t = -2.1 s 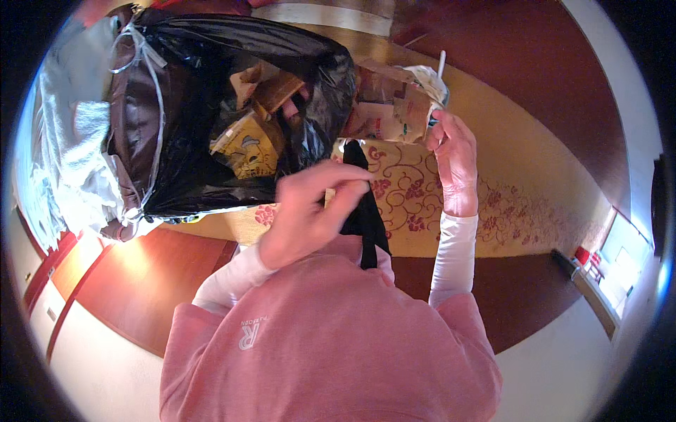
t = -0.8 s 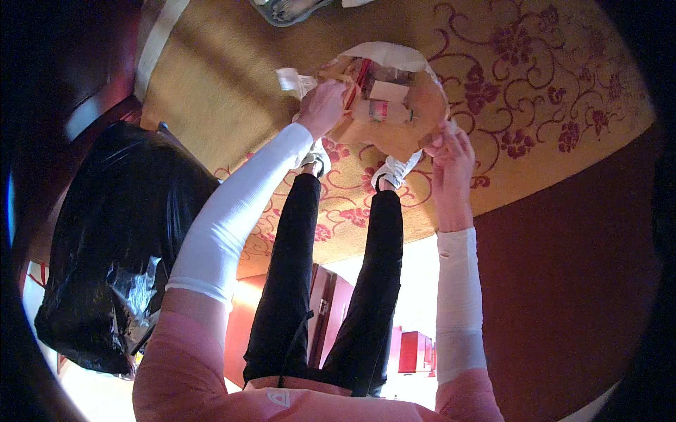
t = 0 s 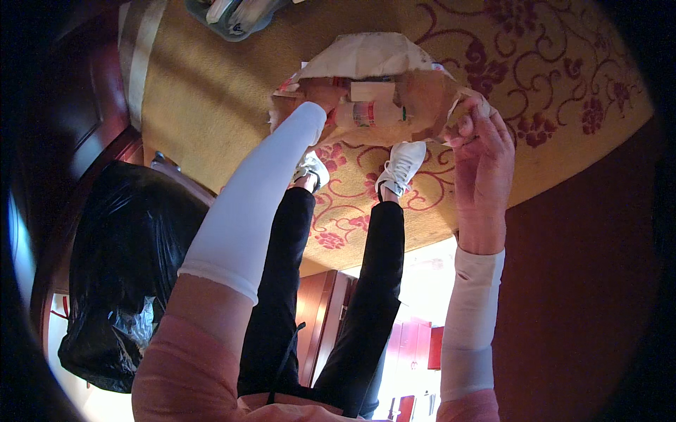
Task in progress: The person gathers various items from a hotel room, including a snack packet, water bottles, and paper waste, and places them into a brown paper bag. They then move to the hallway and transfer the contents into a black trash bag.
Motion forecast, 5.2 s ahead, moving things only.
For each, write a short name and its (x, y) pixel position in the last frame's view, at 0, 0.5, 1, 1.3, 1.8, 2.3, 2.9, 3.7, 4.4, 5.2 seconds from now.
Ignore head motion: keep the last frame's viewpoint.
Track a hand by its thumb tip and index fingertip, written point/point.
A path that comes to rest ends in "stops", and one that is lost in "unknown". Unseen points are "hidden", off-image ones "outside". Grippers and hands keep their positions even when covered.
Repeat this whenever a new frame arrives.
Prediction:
brown paper bag: (370, 90) (377, 87) (374, 100) (378, 96) (402, 96) stops
red snack packet with clear plastic: (336, 90) (336, 102) (325, 114) (296, 125) (282, 125) (285, 124) (232, 218) (121, 372) (117, 360) (117, 360)
white paper napkin: (372, 92) (372, 92) (372, 92) (372, 92) (369, 109) (387, 115) (435, 159) hidden hidden hidden
left hand: (337, 85)/(334, 88) (350, 88)/(347, 90) (339, 122)/(340, 124) (311, 139)/(318, 138) (305, 141)/(313, 131) (304, 150)/(314, 130) (275, 259)/(300, 205) (127, 372)/(121, 368) outside outside
right hand: (482, 110)/(471, 101) (496, 105)/(481, 97) (464, 114)/(460, 109) (464, 102)/(459, 100) (372, 116)/(373, 101) (399, 120)/(398, 115) (441, 183)/(445, 195) unknown

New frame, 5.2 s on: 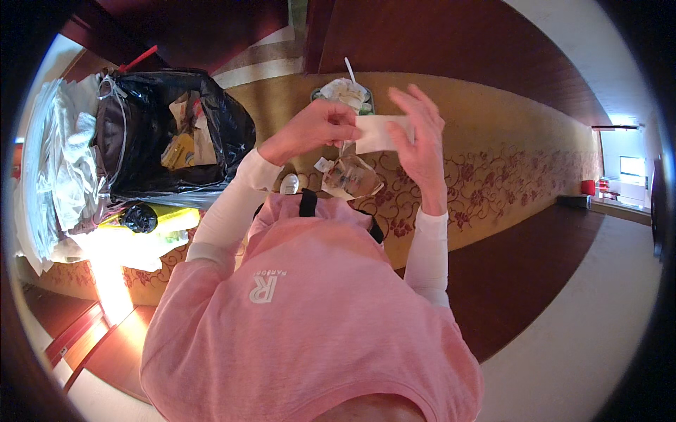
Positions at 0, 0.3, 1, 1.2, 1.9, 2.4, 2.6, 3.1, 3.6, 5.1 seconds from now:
white paper napkin: (381, 134) (371, 148) (379, 137) (376, 126) (369, 142) (353, 136) (383, 130) (381, 124) (290, 95) (213, 117)
clear napkin wrapper: hidden hidden (381, 102) (377, 93) (359, 172) (343, 147) (360, 136) (348, 143) (282, 132) (226, 142)
left hand: (360, 131)/(356, 134) (363, 123)/(357, 134) (348, 104)/(363, 135) (374, 137)/(369, 150) (366, 110)/(368, 116) (353, 99)/(357, 111) (328, 95)/(338, 106) (345, 105)/(349, 111) (269, 100)/(273, 103) (204, 130)/(206, 128)
right hand: (393, 121)/(401, 104) (372, 131)/(376, 130) (394, 113)/(391, 127) (394, 106)/(388, 110) (392, 125)/(390, 128) (379, 143)/(379, 143) (407, 130)/(404, 130) (413, 113)/(407, 114) (307, 71)/(305, 80) (220, 106)/(226, 113)

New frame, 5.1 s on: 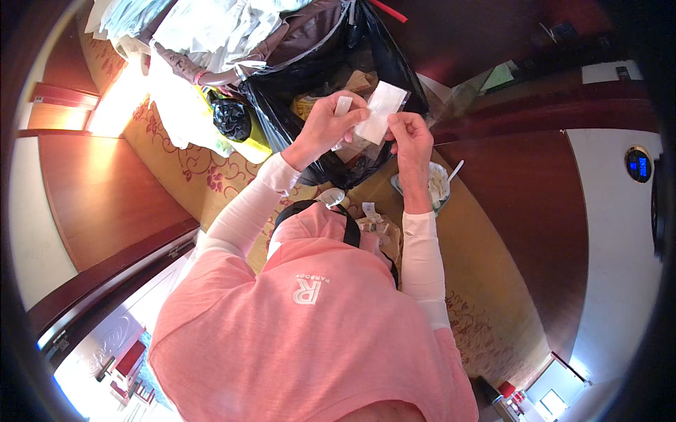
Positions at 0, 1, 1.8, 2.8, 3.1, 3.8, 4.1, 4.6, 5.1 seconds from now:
white paper napkin: (381, 112) (331, 76) (418, 88) (483, 235) (488, 323) hidden hidden hidden hidden
clear napkin wrapper: (370, 139) (386, 115) hidden hidden hidden hidden hidden hidden hidden
left hand: (368, 113)/(369, 111) (328, 78)/(332, 83) (397, 111)/(406, 100) (480, 183)/(469, 181) (522, 303)/(521, 285) (561, 325)/(562, 315) (566, 324)/(567, 318) (561, 364)/(558, 365) (531, 405)/(528, 405)
right hand: (397, 113)/(392, 120) (406, 117)/(399, 121) (414, 99)/(417, 96) (519, 255)/(507, 251) (486, 332)/(484, 306) (492, 392)/(491, 372) (496, 397)/(492, 381) (499, 405)/(492, 395) (483, 414)/(473, 411)

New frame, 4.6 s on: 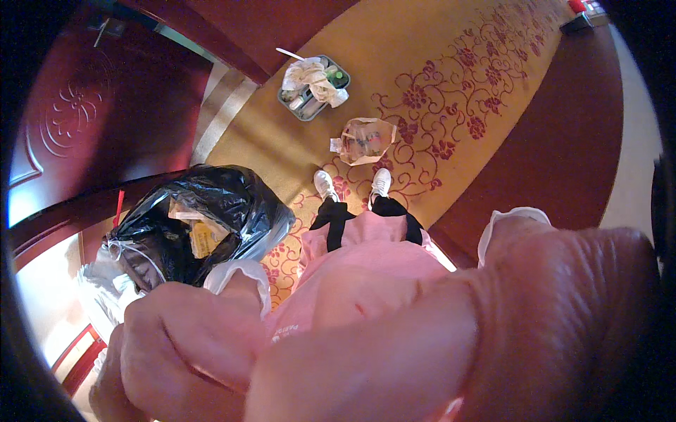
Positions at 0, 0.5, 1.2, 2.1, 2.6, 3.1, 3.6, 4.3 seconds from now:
white paper napkin: hidden hidden hidden (520, 231) (325, 143) (238, 216) hidden hidden
left hand: outside outside outside (397, 256)/(394, 236) (329, 152)/(320, 134) (234, 234)/(240, 227) (229, 231)/(205, 223) (360, 271)/(355, 266)
right hand: (507, 381)/(492, 350) (527, 368)/(522, 349) (562, 385)/(571, 365) (477, 180)/(486, 137) (363, 120)/(357, 113) (282, 187)/(264, 142) (419, 86)/(420, 85) (407, 140)/(415, 142)

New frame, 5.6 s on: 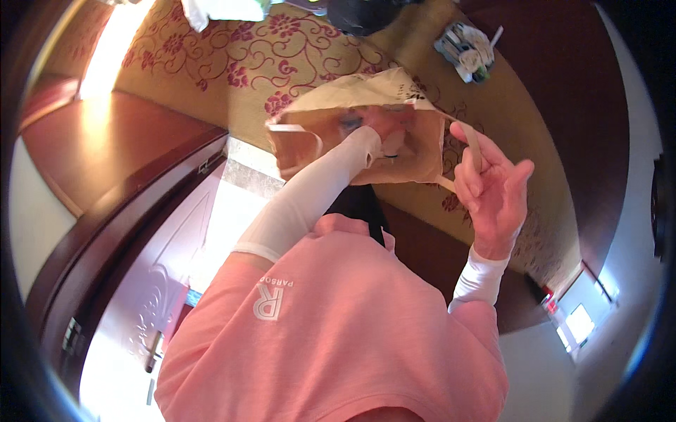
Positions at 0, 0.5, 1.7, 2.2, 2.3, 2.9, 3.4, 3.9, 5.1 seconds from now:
brown paper bag: (359, 127) (315, 103) (308, 196) (308, 201) (302, 202) (226, 194) (144, 217) (173, 267) (168, 274)
clear water bottle with blue label: (353, 122) (353, 122) (314, 165) (277, 229) (269, 254) (293, 390) (243, 353) (216, 366) (248, 387)
plastic bottle with green cap: hidden (276, 141) (334, 231) (334, 231) (334, 231) (334, 231) (334, 231) hidden hidden
white bottle cap: hidden hidden hidden (279, 249) (270, 281) outside (252, 376) (218, 379) outside
left hand: (396, 114)/(385, 111) (288, 121)/(274, 110) (285, 187)/(280, 175) (291, 259)/(272, 254) (278, 285)/(260, 277) (271, 420)/outside (230, 375)/(237, 370) (207, 374)/(220, 375) (249, 399)/(243, 390)
right hand: (533, 157)/(453, 126) (449, 47)/(366, 66) (196, 355)/(235, 299) (200, 372)/(223, 334) (173, 368)/(202, 334) (157, 395)/(172, 383) (150, 336)/(151, 332) (177, 361)/(174, 353) outside

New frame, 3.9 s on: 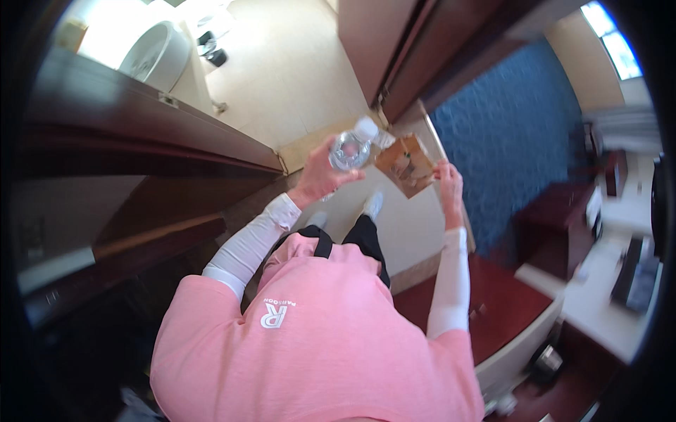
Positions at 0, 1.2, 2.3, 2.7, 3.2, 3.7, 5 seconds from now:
brown paper bag: (406, 166) (426, 151) stops
clear water bottle with blue label: (352, 149) (285, 89) (248, 72) (240, 79) (233, 79) (241, 83) (335, 168)
white bottle cap: (367, 130) outside (453, 31) (434, 23) (428, 20) (425, 26) (403, 169)
left hand: (360, 175)/(349, 143) (302, 88)/(320, 93) (248, 64)/(249, 64) (238, 74)/(239, 74) (232, 70)/(231, 76) (234, 74)/(231, 78) (339, 191)/(334, 192)
right hand: (443, 160)/(436, 168) outside (469, 12)/(445, 44) (450, 3)/(428, 38) outside/(422, 34) (437, 7)/(421, 40) (401, 166)/(406, 170)

